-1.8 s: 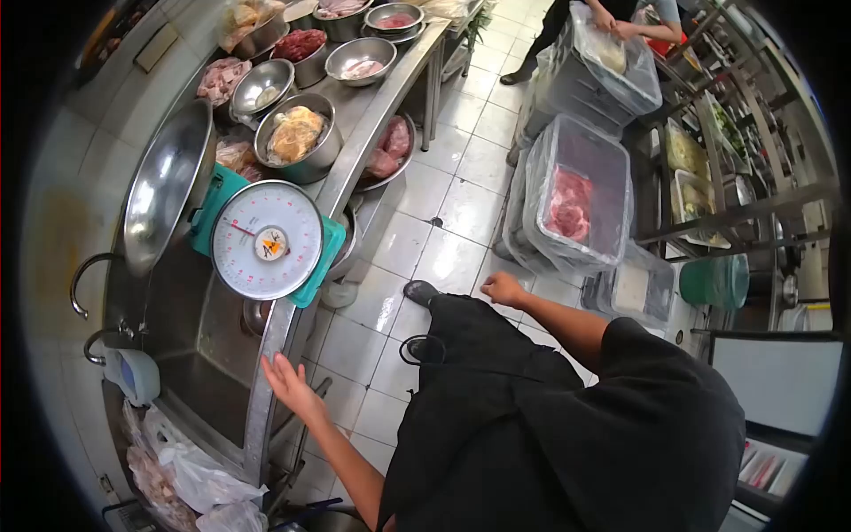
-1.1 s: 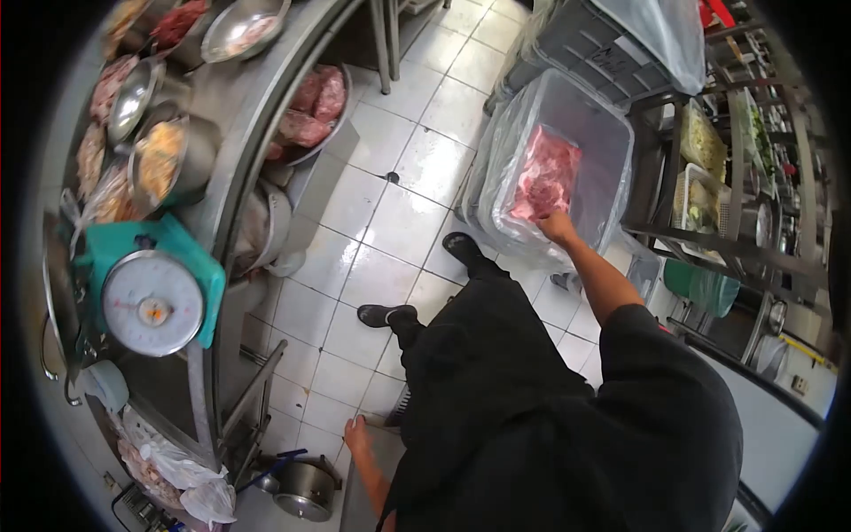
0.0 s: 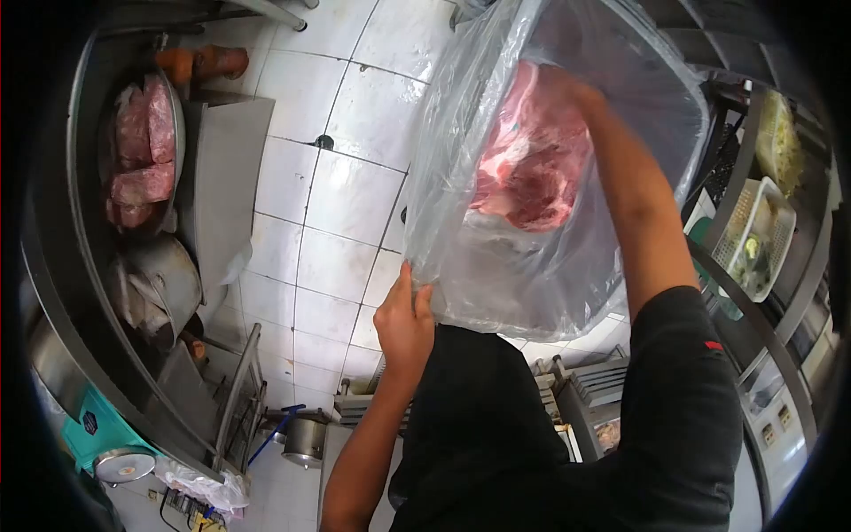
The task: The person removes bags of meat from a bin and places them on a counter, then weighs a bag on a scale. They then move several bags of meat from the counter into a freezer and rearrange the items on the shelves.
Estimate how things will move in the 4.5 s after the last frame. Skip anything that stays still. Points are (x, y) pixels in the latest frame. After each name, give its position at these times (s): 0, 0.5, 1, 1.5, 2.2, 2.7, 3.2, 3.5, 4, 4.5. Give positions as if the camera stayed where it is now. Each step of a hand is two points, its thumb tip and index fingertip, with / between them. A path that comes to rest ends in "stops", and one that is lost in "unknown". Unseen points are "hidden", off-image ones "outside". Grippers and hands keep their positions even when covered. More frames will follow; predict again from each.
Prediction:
large raw pork cut in clear plastic: (529, 153) (528, 150) (534, 185) (524, 261) (520, 253) (518, 255) (543, 295) (555, 403) outside outside
left hand: (426, 289)/(406, 266) (427, 290)/(407, 269) (425, 289)/(405, 264) (428, 293)/(398, 265) (493, 232)/(480, 229) (481, 244)/(476, 238) (489, 297)/(458, 276) (467, 428)/(434, 372) outside outside
right hand: (542, 106)/(536, 81) (540, 111)/(546, 97) (550, 170)/(564, 128) (513, 290)/(528, 251) (565, 258)/(580, 246) (561, 267)/(539, 267) (594, 342)/(580, 334) (639, 449)/(620, 429) outside outside

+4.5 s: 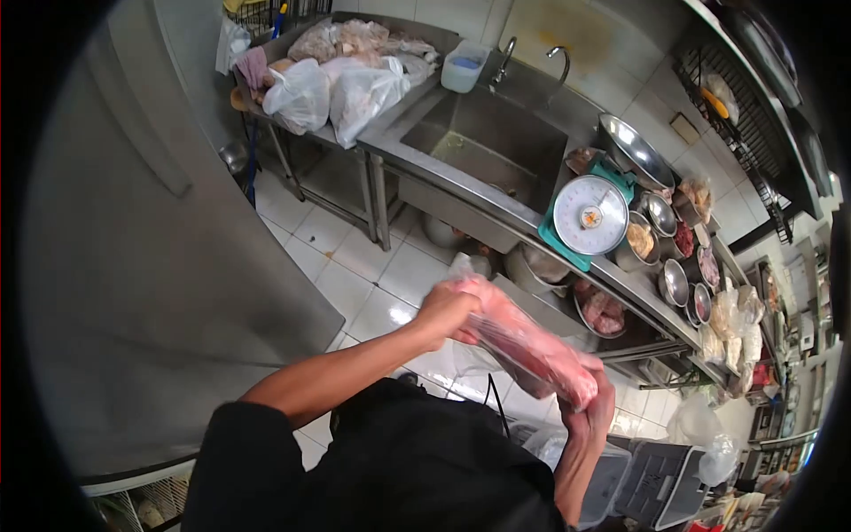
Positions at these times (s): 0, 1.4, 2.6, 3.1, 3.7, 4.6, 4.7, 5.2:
large raw pork cut in clear plastic: (521, 339) (448, 135) (395, 130) (397, 137) (397, 131) (399, 108) (396, 104) (391, 114)
left hand: (480, 306)/(481, 294) (423, 161)/(402, 161) (381, 119)/(345, 102) unknown
right hand: (591, 366)/(581, 360) (497, 79)/(498, 78) (458, 119)/(452, 119) (454, 126)/(443, 144) (441, 119)/(430, 125) (445, 103)/(435, 104) (442, 102)/(431, 103) (436, 99)/(425, 106)

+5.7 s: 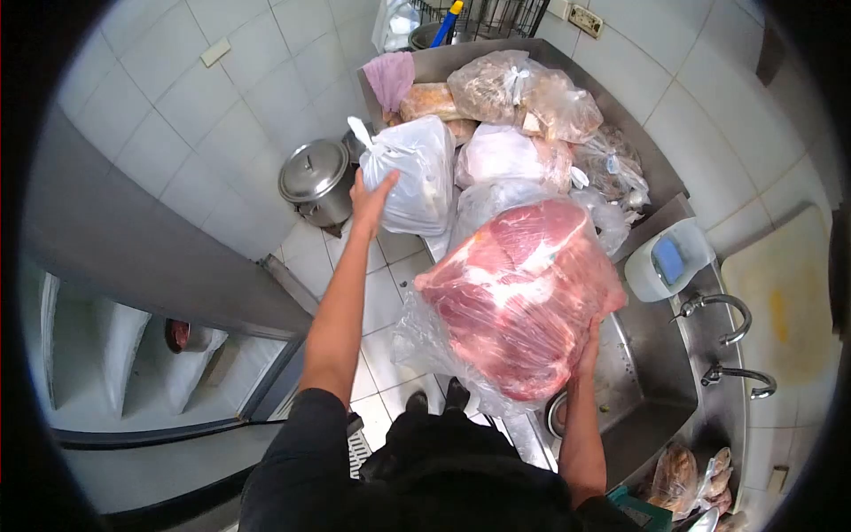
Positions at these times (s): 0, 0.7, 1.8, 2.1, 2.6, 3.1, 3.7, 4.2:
white plastic bag of frozen meat: (410, 176) (413, 177) (415, 182) (391, 197) (317, 243) (284, 281) (440, 394) hidden
left hand: (394, 171)/(358, 169) (393, 157)/(387, 159) (389, 148)/(394, 148) (371, 155)/(373, 155) (274, 199)/(280, 191) (206, 230)/(221, 207) (281, 394)/(334, 319) unknown
right hand: (599, 316)/(579, 304) (592, 339)/(565, 328) (588, 349)/(565, 336) (593, 351)/(567, 336) (596, 366)/(570, 362) (592, 395)/(585, 389) outside/(572, 516) outside

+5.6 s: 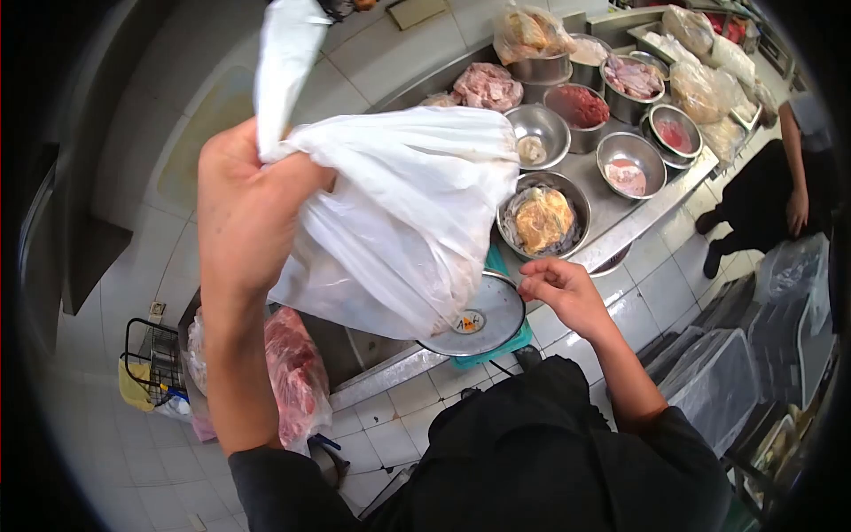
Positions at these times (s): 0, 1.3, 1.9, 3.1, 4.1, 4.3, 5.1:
white plastic bag of frozen meat: (399, 219) (352, 289) (311, 328) (305, 279) (203, 463) outside outside
left hand: (322, 159)/(328, 152) (305, 190)/(278, 157) (163, 297)/(145, 227) (271, 525)/(266, 531) outside outside outside
right hand: (529, 284)/(523, 272) (565, 330)/(562, 321) (569, 313)/(568, 301) (327, 87)/(285, 68) unknown

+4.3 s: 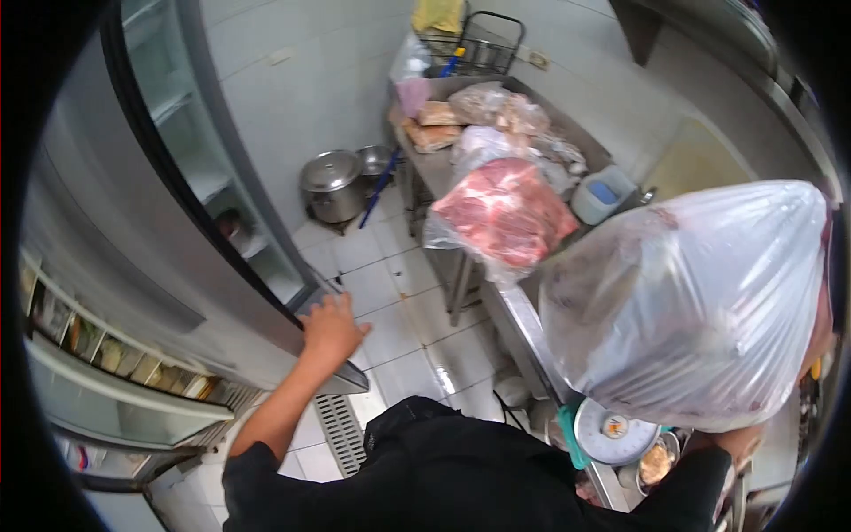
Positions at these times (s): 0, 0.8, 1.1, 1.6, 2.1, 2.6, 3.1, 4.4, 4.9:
white plastic bag of frozen meat: (685, 306) (307, 276) (198, 278) (161, 210) (148, 193) (156, 201) (155, 200) (155, 212) (157, 204)
upright freezer door: (153, 266) (42, 297) stops
left hand: (366, 329)/(342, 296) (273, 321)/(299, 283) (193, 313)/(208, 284) (142, 232)/(155, 213) (146, 205)/(123, 210) (127, 188)/(124, 194) (129, 185)/(126, 191) (130, 283)/(121, 274) (123, 226)/(117, 234)
right hand: (810, 252)/(815, 220) (277, 147)/(271, 112) (151, 187)/(147, 176) (98, 222)/(98, 204) (162, 196)/(151, 164) (147, 191)/(128, 177) (141, 191)/(127, 178) (189, 147)/(190, 142) (127, 209)/(126, 210)

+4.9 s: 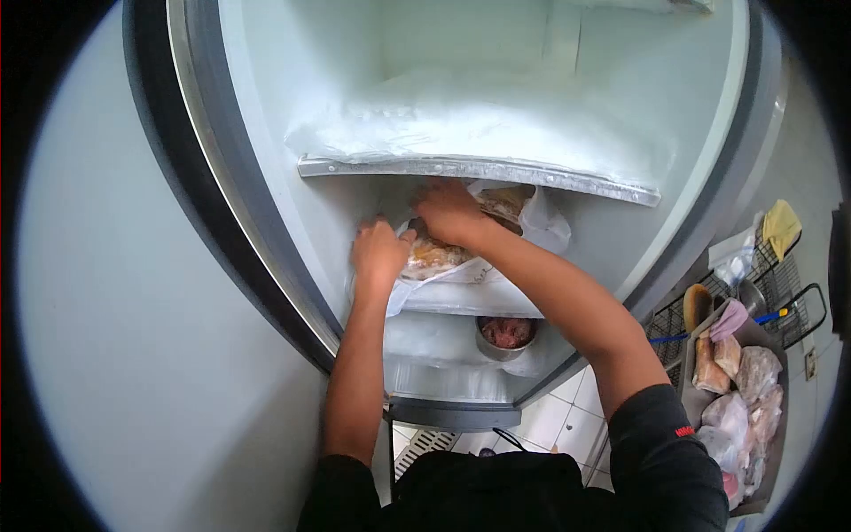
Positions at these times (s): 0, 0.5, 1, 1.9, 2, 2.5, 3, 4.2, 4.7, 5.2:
white plastic bag of frozen meat: (472, 246) (445, 251) (447, 255) (478, 265) (475, 264) (466, 258) stops
wrapped frozen meat slab: (505, 201) (472, 199) (493, 203) (509, 208) (512, 209) (538, 248) (526, 306) hidden hidden outside
left hand: (404, 227)/(385, 222) (376, 270)/(376, 271) (370, 320)/(363, 297) (449, 151)/(445, 149) (449, 143)/(452, 143) (488, 200)/(483, 186) (477, 324)/(463, 291) (455, 505)/(332, 423) outside/(267, 479) (296, 473)/(261, 424)
right hand: (426, 212)/(422, 206) (446, 145)/(446, 134) (512, 156)/(518, 147) (527, 216)/(551, 210) (534, 218)/(554, 212) (520, 282)/(541, 283) (536, 358)/(535, 343) unknown

